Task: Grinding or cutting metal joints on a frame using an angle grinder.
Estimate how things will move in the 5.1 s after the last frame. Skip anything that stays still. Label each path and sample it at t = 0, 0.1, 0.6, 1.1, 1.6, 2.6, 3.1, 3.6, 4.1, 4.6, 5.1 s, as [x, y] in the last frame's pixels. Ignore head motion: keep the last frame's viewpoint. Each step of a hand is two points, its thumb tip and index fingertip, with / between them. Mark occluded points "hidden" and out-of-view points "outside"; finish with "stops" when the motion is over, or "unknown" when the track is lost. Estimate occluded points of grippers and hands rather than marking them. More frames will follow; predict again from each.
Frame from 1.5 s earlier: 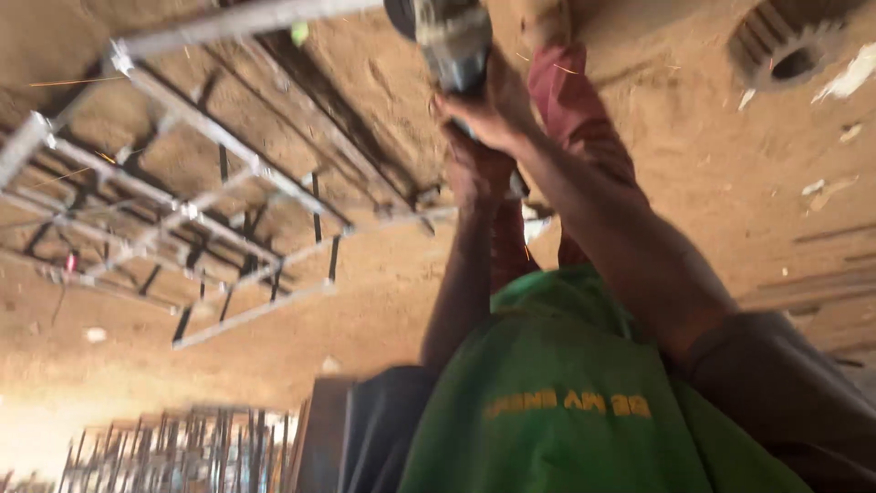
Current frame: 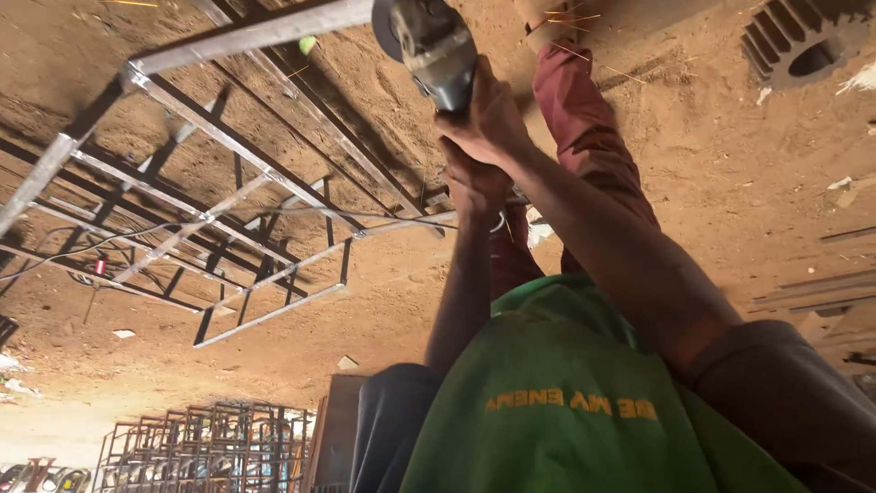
angle grinder: [441, 62] [445, 61] [458, 61] [440, 63] [435, 55] [459, 74] [461, 81] [482, 69] [483, 78] [473, 79] [462, 84]
left hand: [506, 148]/[466, 140] [504, 150]/[468, 141] [516, 150]/[476, 139] [508, 149]/[465, 138] [509, 158]/[470, 136] [511, 162]/[476, 135] [514, 147]/[476, 121] [534, 134]/[488, 110] [530, 137]/[477, 113] [528, 149]/[470, 125] [518, 153]/[475, 128]
right hand: [442, 114]/[470, 71] [443, 112]/[475, 71] [458, 119]/[483, 69] [445, 121]/[470, 72] [441, 116]/[471, 61] [458, 124]/[486, 78] [452, 124]/[477, 79] [466, 105]/[497, 50] [470, 113]/[498, 50] [459, 124]/[488, 62] [456, 125]/[481, 75]

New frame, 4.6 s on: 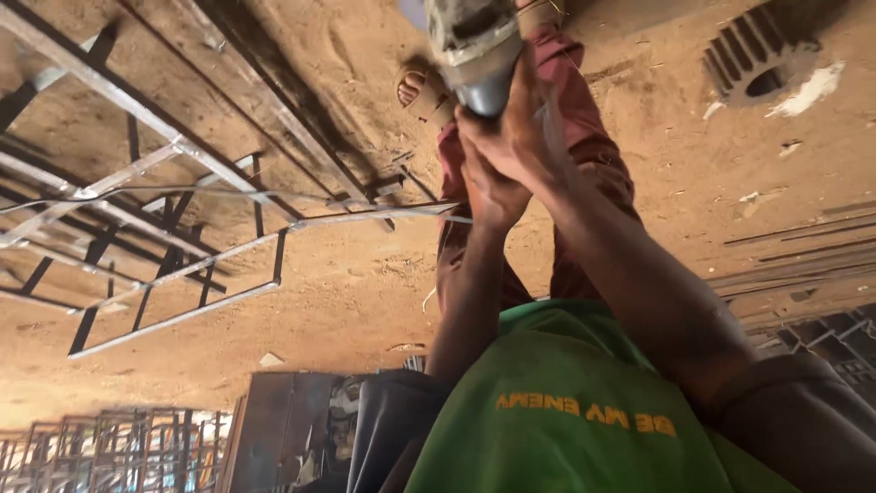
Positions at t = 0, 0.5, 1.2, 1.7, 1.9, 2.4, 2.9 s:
angle grinder: [478, 55] [462, 58] [485, 40] [478, 37] [482, 25] outside outside
left hand: [530, 148]/[464, 112] [518, 152]/[468, 116] [541, 138]/[484, 117] [537, 133]/[474, 112] [547, 117]/[491, 113] [587, 90]/[512, 92] [672, 6]/[596, 38]
right hand: [456, 109]/[510, 34] [451, 110]/[494, 50] [466, 97]/[513, 15] [457, 99]/[502, 29] [465, 82]/outside [510, 78]/[508, 17] [562, 7]/outside

